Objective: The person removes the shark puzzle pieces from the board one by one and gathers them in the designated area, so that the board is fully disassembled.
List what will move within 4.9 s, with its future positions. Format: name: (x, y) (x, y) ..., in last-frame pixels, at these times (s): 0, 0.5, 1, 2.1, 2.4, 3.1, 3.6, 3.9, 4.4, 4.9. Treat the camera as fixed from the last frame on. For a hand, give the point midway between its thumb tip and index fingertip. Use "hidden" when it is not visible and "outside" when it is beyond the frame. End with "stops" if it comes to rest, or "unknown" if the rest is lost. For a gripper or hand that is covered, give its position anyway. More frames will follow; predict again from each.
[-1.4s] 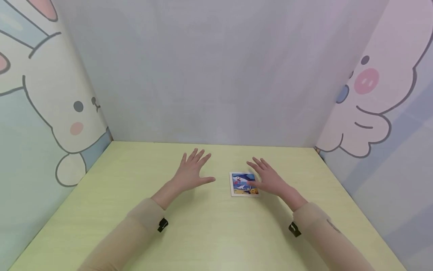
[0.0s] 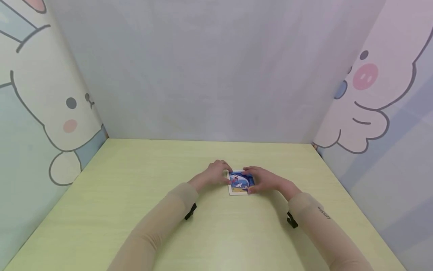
blue and white corner puzzle piece: (233, 176) (234, 176) (233, 175) (232, 170) (226, 166) (209, 161) (195, 163) (191, 165) stops
left hand: (233, 179) (233, 179) (232, 179) (230, 168) (225, 164) (207, 159) (193, 161) (188, 163) (190, 161) (199, 161)

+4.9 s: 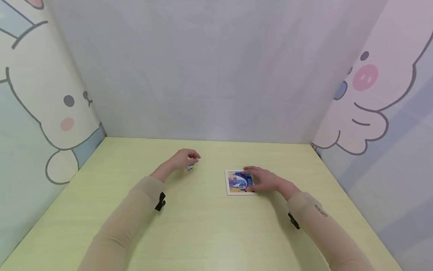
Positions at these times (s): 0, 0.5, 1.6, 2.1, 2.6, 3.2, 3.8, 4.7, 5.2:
dark blue edge puzzle piece: (239, 174) (239, 174) (239, 174) (240, 174) (240, 173) (240, 172) (240, 173) (239, 170) (229, 164)
left hand: (198, 161) (215, 163) (235, 179) (235, 179) (236, 176) (238, 174) (238, 175) (237, 171) (226, 165)

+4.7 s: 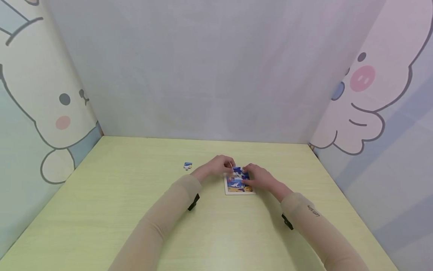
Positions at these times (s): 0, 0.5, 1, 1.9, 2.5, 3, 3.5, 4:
dark blue edge puzzle piece: (237, 170) (226, 163) (212, 162) (202, 165) stops
left hand: (235, 171) (224, 164) (209, 162) (199, 165) (210, 161) (228, 167) (242, 173) (244, 178)

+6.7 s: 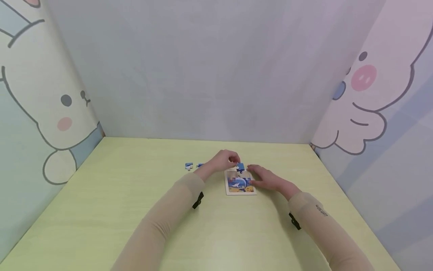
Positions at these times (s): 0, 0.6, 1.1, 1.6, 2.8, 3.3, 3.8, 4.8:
bright blue corner puzzle piece: (241, 167) (225, 163) (217, 165) stops
left hand: (239, 165) (224, 161) (215, 163) (215, 162) (231, 184) stops

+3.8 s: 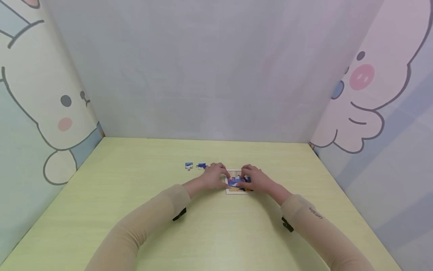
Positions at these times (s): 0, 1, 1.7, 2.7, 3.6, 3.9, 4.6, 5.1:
blue and pink edge puzzle piece: (231, 181) (232, 180) (232, 179) (221, 176) (199, 175) (191, 175) stops
left hand: (230, 184) (230, 183) (230, 179) (219, 176) (196, 175) (188, 175) (184, 176) (187, 172)

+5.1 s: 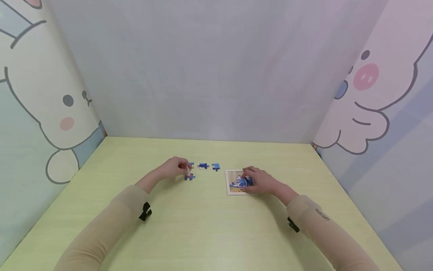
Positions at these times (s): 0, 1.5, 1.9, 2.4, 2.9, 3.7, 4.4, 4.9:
light blue and white shark-body puzzle piece: (240, 181) (240, 181) (241, 182) (241, 182) (241, 182) (241, 181) (233, 177) (220, 177)
left hand: (188, 172) (238, 182) (239, 183) (240, 184) (240, 184) (239, 179) (231, 173) (219, 173)

